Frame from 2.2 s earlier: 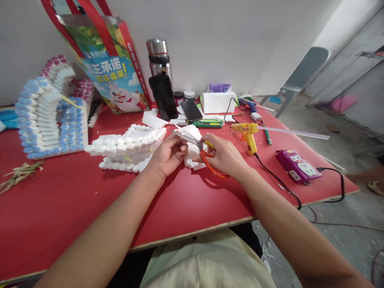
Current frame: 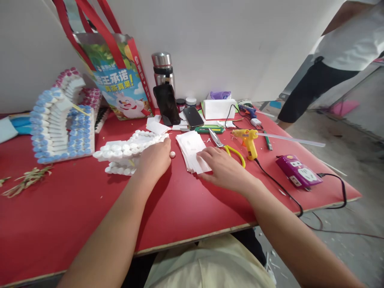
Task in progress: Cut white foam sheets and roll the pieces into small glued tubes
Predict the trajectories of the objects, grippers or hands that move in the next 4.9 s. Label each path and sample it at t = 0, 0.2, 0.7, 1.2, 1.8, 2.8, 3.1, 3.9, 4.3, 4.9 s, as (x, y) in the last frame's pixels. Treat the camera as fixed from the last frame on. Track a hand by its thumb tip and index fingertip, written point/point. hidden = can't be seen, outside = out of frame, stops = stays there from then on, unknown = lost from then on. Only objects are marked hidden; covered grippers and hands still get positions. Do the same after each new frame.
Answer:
white foam sheet: (195, 151) (195, 151) (214, 143) (200, 150) (202, 158) (209, 156) (207, 158) (209, 164) stops
left hand: (167, 154)/(171, 149) (170, 143)/(173, 136) (179, 143)/(182, 137) (189, 140)/(191, 138) (191, 146)/(188, 135) (185, 147)/(192, 144) (192, 141)/(195, 149) (196, 153)/(198, 150) (184, 150)/(191, 146) (192, 151)/(195, 148)
right hand: (200, 174)/(197, 160) (207, 166)/(204, 164) (226, 142)/(236, 153) (210, 146)/(208, 144) (197, 152)/(199, 153) (207, 141)/(205, 142) (206, 144)/(203, 145) (198, 152)/(202, 151) (206, 149)/(204, 147) (206, 144)/(199, 143)

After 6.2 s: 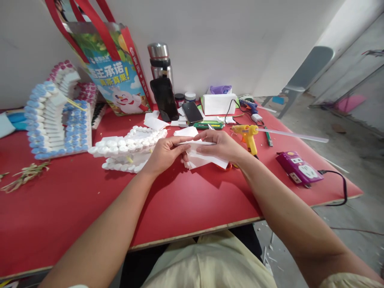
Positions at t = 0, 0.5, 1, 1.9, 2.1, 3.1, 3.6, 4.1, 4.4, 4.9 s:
white foam sheet: (207, 155) (204, 159) (206, 159) (206, 164) (205, 163) (202, 160) (205, 162) (202, 153) (202, 155) (212, 170)
left hand: (191, 146)/(195, 139) (189, 142)/(190, 151) (189, 145)/(194, 141) (191, 146)/(196, 150) (192, 149)/(194, 152) (189, 148)/(191, 146) (189, 149)/(191, 147) (185, 145)/(188, 139) (185, 143)/(188, 141) (191, 151)/(195, 150)
right hand: (198, 150)/(195, 141) (198, 149)/(192, 135) (200, 139)/(197, 146) (203, 146)/(195, 147) (202, 146)/(194, 144) (202, 149)/(195, 150) (198, 143)/(197, 147) (199, 147)/(191, 141) (200, 149)/(190, 142) (198, 137)/(206, 147)

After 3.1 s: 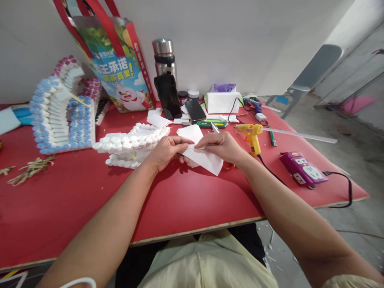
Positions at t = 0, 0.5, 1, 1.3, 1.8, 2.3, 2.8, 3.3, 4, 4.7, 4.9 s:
white foam sheet: (205, 158) (208, 160) (205, 151) (205, 153) (215, 168) (214, 162) (217, 166) (225, 166) (226, 166) (224, 166) (223, 168)
left hand: (192, 146)/(194, 144) (192, 147)/(194, 145) (188, 143)/(191, 136) (188, 140)/(192, 139) (194, 148)/(198, 147) (192, 145)/(195, 143) (196, 148)/(198, 145) (198, 148)/(200, 148) (200, 149)/(197, 147) (199, 141)/(199, 145) (202, 145)/(198, 157)
right hand: (205, 147)/(198, 148) (201, 140)/(200, 145) (202, 145)/(194, 139) (203, 147)/(193, 140) (201, 135)/(210, 145) (209, 137)/(208, 138) (194, 149)/(198, 157) (198, 146)/(200, 152) (200, 145)/(201, 153) (202, 145)/(205, 153) (202, 151)/(210, 158)

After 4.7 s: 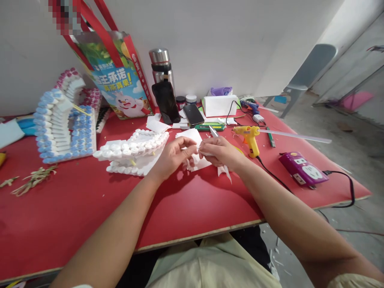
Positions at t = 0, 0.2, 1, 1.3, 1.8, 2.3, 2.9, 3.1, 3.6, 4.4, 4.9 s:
white foam sheet: (222, 169) (221, 171) (227, 172) (195, 153) (196, 155) (219, 172) (214, 170) (214, 168) (216, 167) (211, 164) (215, 167)
left hand: (196, 146)/(198, 149) (200, 149)/(197, 161) (196, 158)/(193, 163) (192, 147)/(194, 164) (193, 150)/(188, 159) (197, 151)/(192, 159) (191, 156)/(192, 158) (195, 154)/(197, 157) (198, 148)/(203, 148) (193, 145)/(200, 144) (196, 146)/(201, 148)
right hand: (200, 150)/(203, 157) (201, 155)/(208, 162) (200, 154)/(204, 161) (200, 155)/(205, 162) (199, 153)/(200, 155) (201, 152)/(202, 155) (197, 150)/(202, 152) (198, 148)/(202, 150) (197, 148)/(199, 151) (198, 143)/(197, 147) (196, 148)/(201, 148)

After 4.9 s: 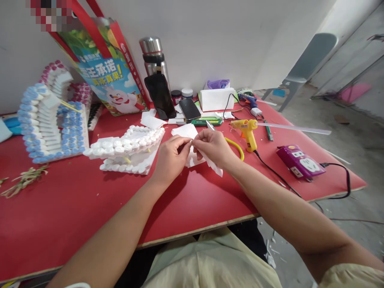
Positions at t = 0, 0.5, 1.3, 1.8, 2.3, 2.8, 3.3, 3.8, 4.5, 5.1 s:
right hand: (191, 143)/(196, 144) (192, 145)/(194, 147) (190, 144)/(195, 147) (192, 146)/(195, 144) (193, 134)/(191, 143) (191, 141)/(195, 144) (190, 142)/(195, 146) (191, 144)/(195, 147) (190, 141)/(195, 147) (189, 141)/(195, 144)

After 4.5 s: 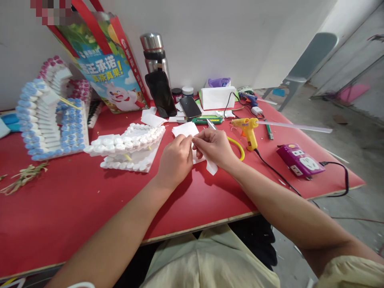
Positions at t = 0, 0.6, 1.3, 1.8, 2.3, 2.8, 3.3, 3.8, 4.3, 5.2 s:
white foam sheet: (209, 163) (212, 161) (209, 156) (209, 159) (205, 160) (209, 156) (210, 155) (205, 158) (205, 158) (204, 148)
right hand: (192, 139)/(196, 145) (191, 138)/(196, 142) (193, 135)/(194, 142) (193, 138)/(196, 143) (193, 139)/(195, 145) (193, 141)/(197, 144) (192, 139)/(199, 142) (193, 142)/(196, 145) (192, 143)/(197, 146) (197, 125)/(188, 142)

